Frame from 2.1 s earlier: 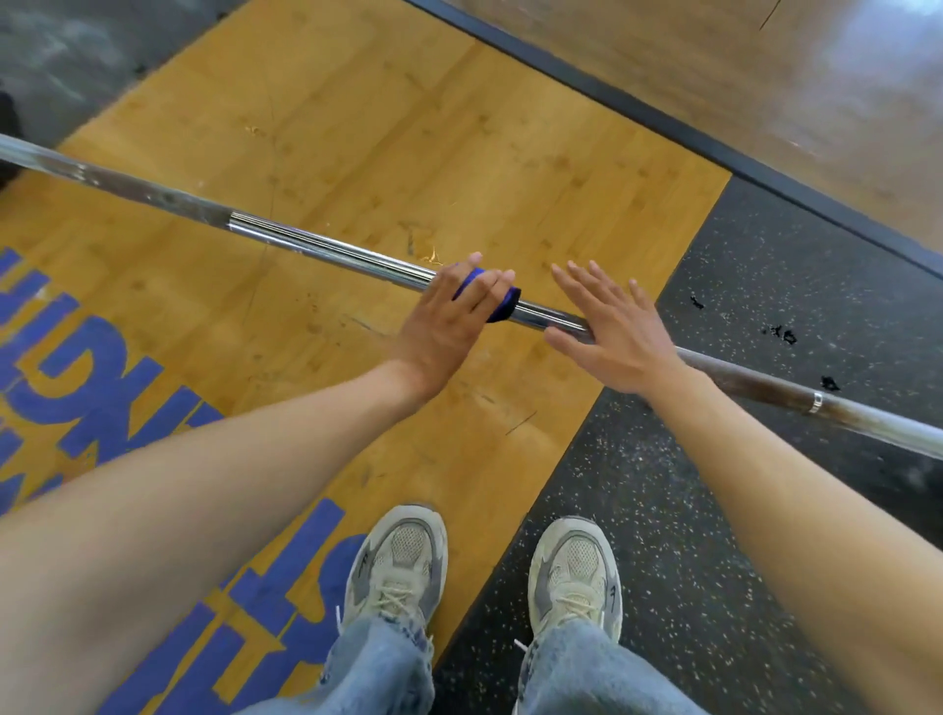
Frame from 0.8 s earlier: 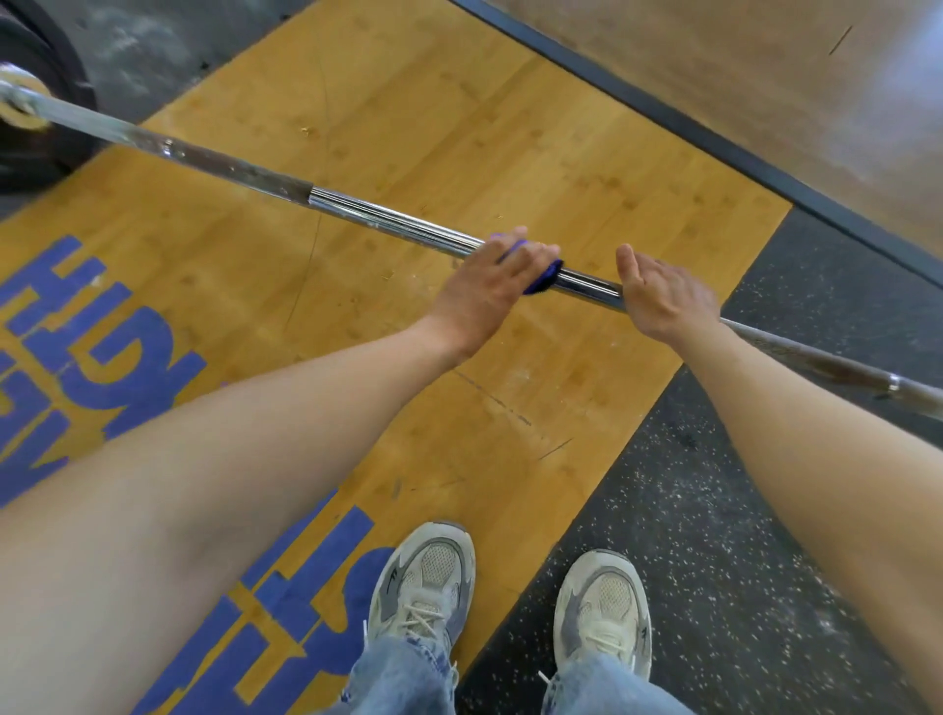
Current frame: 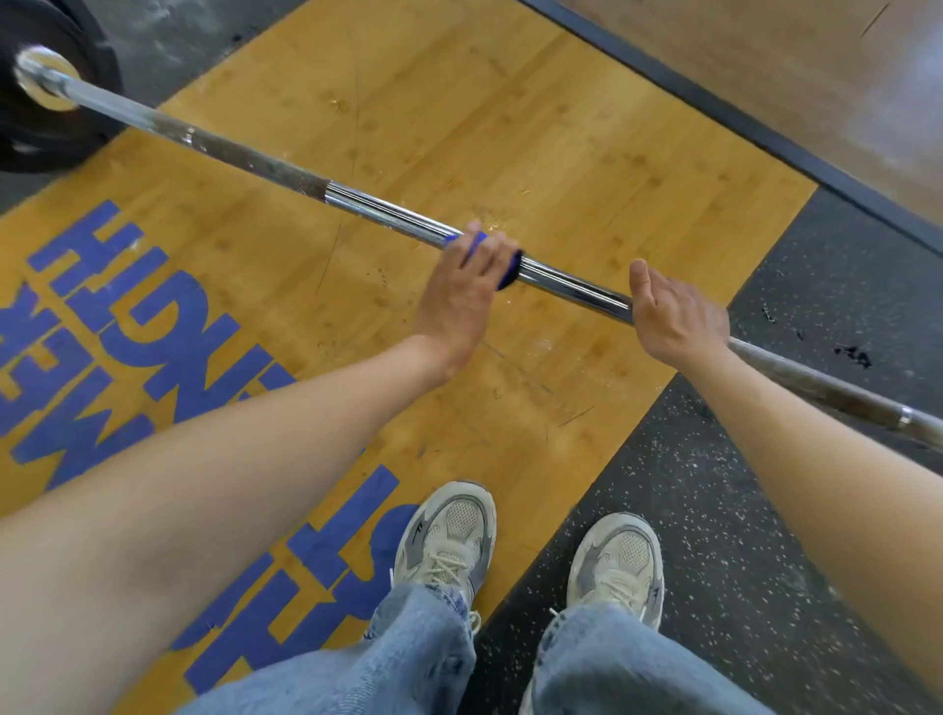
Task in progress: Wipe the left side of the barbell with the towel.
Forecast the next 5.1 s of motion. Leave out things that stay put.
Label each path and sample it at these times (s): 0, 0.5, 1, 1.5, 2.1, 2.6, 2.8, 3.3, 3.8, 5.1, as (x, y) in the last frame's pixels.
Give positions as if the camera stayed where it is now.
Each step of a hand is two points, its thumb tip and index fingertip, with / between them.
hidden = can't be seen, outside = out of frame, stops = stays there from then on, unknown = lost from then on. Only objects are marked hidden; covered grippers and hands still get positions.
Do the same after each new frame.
small blue towel: (485, 258) (521, 295) (477, 271) (497, 257) (533, 228) (558, 201) (514, 179) (491, 173) (479, 196) (517, 284)
steel barbell with black plates: (523, 271) (468, 274) (514, 296) (533, 281) (486, 220) (510, 198) (547, 204) (530, 195) (521, 216) (465, 265)
left hand: (466, 283)/(508, 236) (494, 318)/(541, 284) (449, 294)/(502, 252) (478, 281)/(521, 241) (508, 241)/(555, 206) (534, 205)/(577, 180) (488, 198)/(526, 147) (472, 200)/(502, 152) (462, 220)/(490, 180) (490, 309)/(529, 281)
right hand: (640, 265)/(641, 290) (623, 295)/(625, 325) (626, 295)/(629, 335) (637, 266)/(637, 297) (660, 210)/(660, 254) (676, 161)/(676, 218) (675, 148)/(674, 203) (672, 144)/(673, 205) (655, 181)/(671, 241) (620, 285)/(662, 256)

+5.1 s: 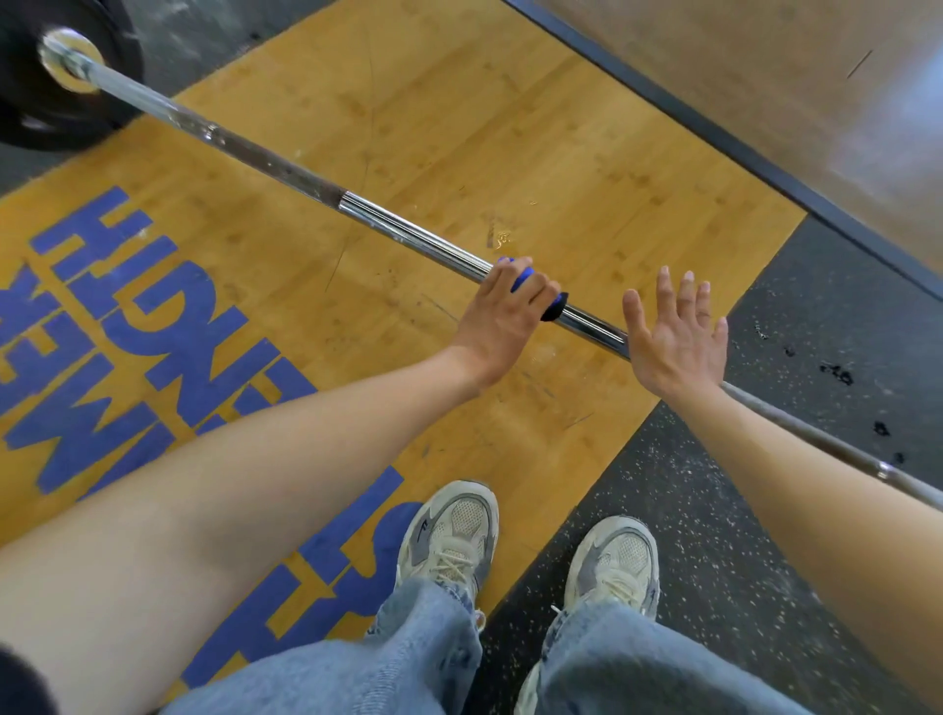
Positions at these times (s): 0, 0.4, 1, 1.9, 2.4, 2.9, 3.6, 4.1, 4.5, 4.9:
small blue towel: (530, 290) (450, 265) (429, 247) (379, 223) (383, 222) (385, 222) (352, 209) (406, 215) (401, 167) (463, 150)
steel barbell with black plates: (480, 270) (495, 294) (482, 280) (561, 320) (559, 318) (555, 317) (549, 316) (490, 263) (513, 224) (539, 180)
left hand: (503, 313)/(541, 288) (423, 285)/(461, 256) (408, 270)/(441, 248) (343, 230)/(390, 219) (346, 230)/(397, 218) (353, 227)/(400, 217) (327, 227)/(366, 183) (383, 230)/(422, 200) (376, 189)/(418, 145) (439, 154)/(477, 135)
right hand: (631, 295)/(668, 271) (624, 313)/(663, 289) (494, 248)/(517, 225) (469, 227)/(503, 199) (430, 271)/(489, 184) (436, 289)/(491, 195) (445, 309)/(500, 202) (455, 302)/(505, 182) (474, 261)/(530, 140) (493, 205)/(557, 92)

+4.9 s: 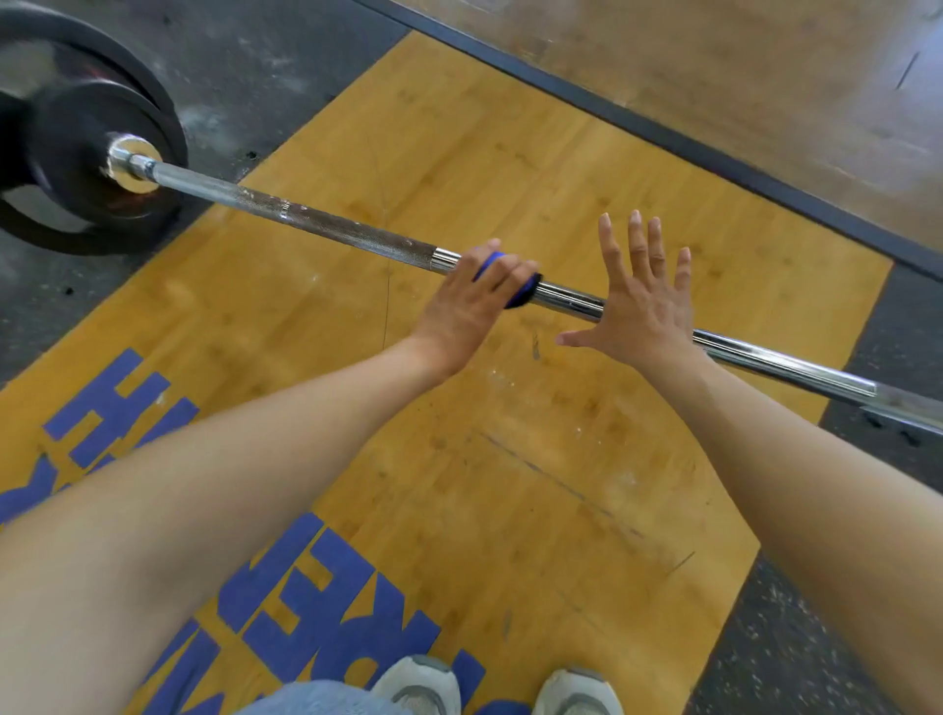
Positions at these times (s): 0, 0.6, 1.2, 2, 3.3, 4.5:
small blue towel: (504, 280) (479, 207) (567, 247) (546, 310) (358, 413) (291, 356)
steel barbell with black plates: (601, 310) (618, 248) (614, 264) (597, 325) (548, 501) (431, 405)
left hand: (478, 290)/(517, 260) (449, 224)/(490, 184) (548, 280)/(581, 240) (513, 328)/(567, 294) (324, 451)/(367, 412) (245, 387)/(306, 341)
right hand: (548, 340)/(611, 211) (570, 270)/(626, 154) (567, 277)/(620, 173) (544, 358)/(600, 239) (363, 492)/(401, 358) (389, 447)/(423, 340)

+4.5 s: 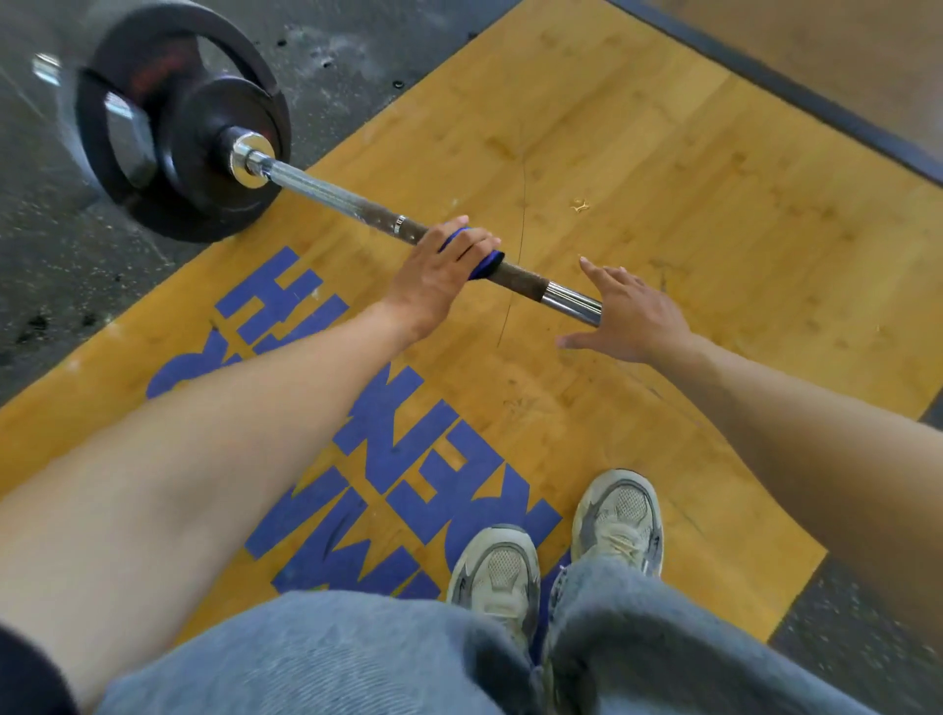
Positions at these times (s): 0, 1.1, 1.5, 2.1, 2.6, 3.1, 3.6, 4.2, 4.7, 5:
small blue towel: (471, 252) (561, 192) (561, 199) (540, 177) (543, 128) (570, 104) (597, 142) (483, 151) (494, 215) (445, 203)
steel barbell with black plates: (592, 311) (635, 225) (634, 230) (720, 255) (749, 204) (648, 144) (754, 194) (734, 252) (728, 321) (728, 339)
left hand: (433, 273)/(482, 242) (545, 212)/(589, 176) (548, 214)/(581, 187) (515, 189)/(551, 160) (520, 158)/(555, 111) (557, 127)/(590, 103) (573, 162)/(606, 144) (450, 182)/(493, 134) (467, 243)/(505, 213) (415, 238)/(452, 188)
right hand: (552, 343)/(587, 254) (594, 229)/(638, 149) (594, 230)/(633, 155) (612, 178)/(637, 156) (636, 126)/(652, 128) (651, 91)/(651, 119) (630, 127)/(660, 93) (601, 183)/(631, 147) (569, 237)/(606, 199) (573, 243)/(604, 204)

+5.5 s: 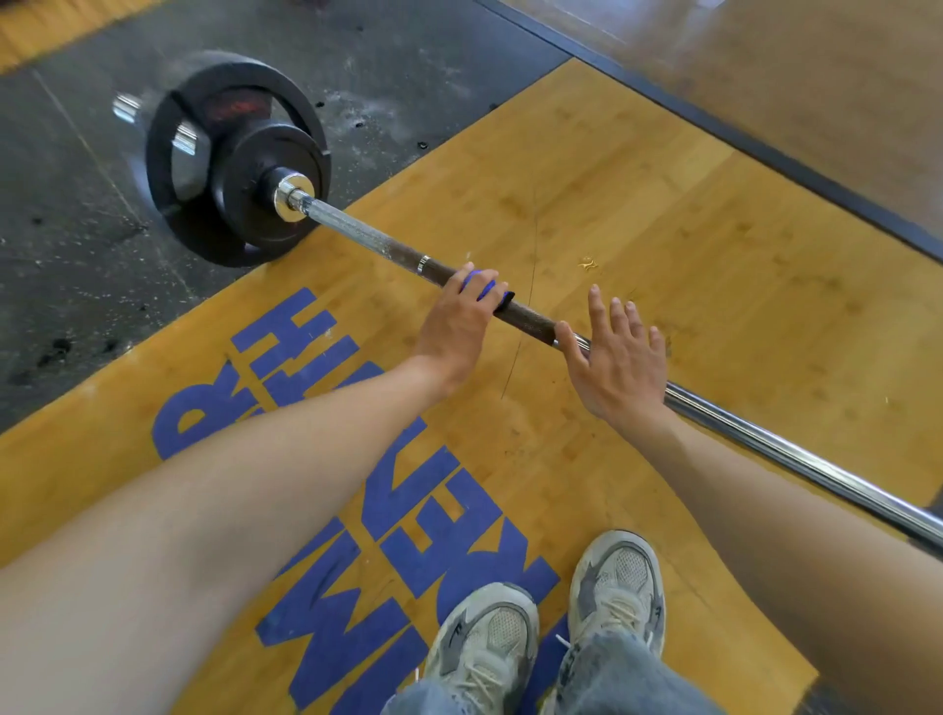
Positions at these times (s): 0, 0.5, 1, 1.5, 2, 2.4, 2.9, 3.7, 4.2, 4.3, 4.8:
small blue towel: (485, 289) (495, 333) (482, 384) (476, 402) (489, 361) (502, 319) (496, 252) (470, 196) (464, 187) (472, 186) (428, 153)
steel barbell with black plates: (729, 426) (712, 455) (687, 502) (683, 530) (695, 482) (711, 438) (740, 373) (676, 292) (676, 284) (672, 279) (686, 257)
left hand: (457, 320)/(498, 283) (477, 372)/(516, 338) (442, 389)/(491, 374) (433, 417)/(489, 394) (459, 374)/(497, 353) (459, 339)/(510, 316) (464, 279)/(510, 244) (437, 214)/(476, 189) (445, 229)/(474, 181) (441, 211)/(483, 182) (393, 183)/(439, 148)
right hand: (564, 326)/(600, 288) (537, 358)/(594, 314) (506, 406)/(565, 358) (507, 424)/(552, 379) (523, 383)/(573, 340) (554, 340)/(591, 307) (592, 281)/(619, 264) (549, 197)/(570, 189) (549, 193)/(570, 200) (550, 190)/(570, 200) (559, 181)/(576, 195)

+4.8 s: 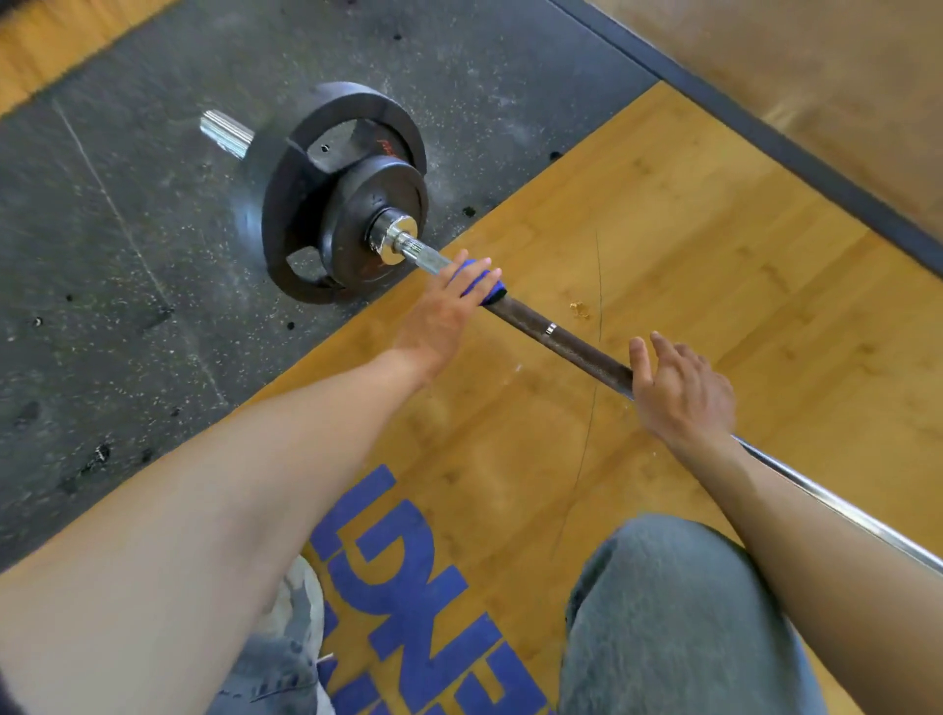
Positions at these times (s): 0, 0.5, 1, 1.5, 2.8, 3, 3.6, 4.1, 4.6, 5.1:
small blue towel: (477, 282) (531, 299) (499, 302) (494, 336) (559, 268) (510, 222) (589, 218) (620, 218) (597, 221) (543, 232)
steel barbell with black plates: (803, 481) (824, 480) (820, 518) (815, 565) (856, 459) (862, 438) (864, 378) (870, 366) (851, 377) (837, 444)
left hand: (435, 317)/(491, 276) (492, 303)/(547, 295) (460, 318)/(512, 296) (450, 326)/(510, 327) (525, 280)/(570, 258) (478, 240)/(521, 204) (564, 236)/(605, 205) (591, 233)/(639, 207) (558, 235)/(609, 208) (511, 256)/(553, 220)
right hand: (640, 341)/(658, 335) (625, 308)/(641, 294) (598, 330)/(611, 323) (586, 355)/(610, 345) (651, 269)/(653, 306) (657, 255)/(662, 288) (682, 216)/(692, 259) (680, 202)/(740, 172) (659, 216)/(723, 184) (590, 297)/(668, 218)

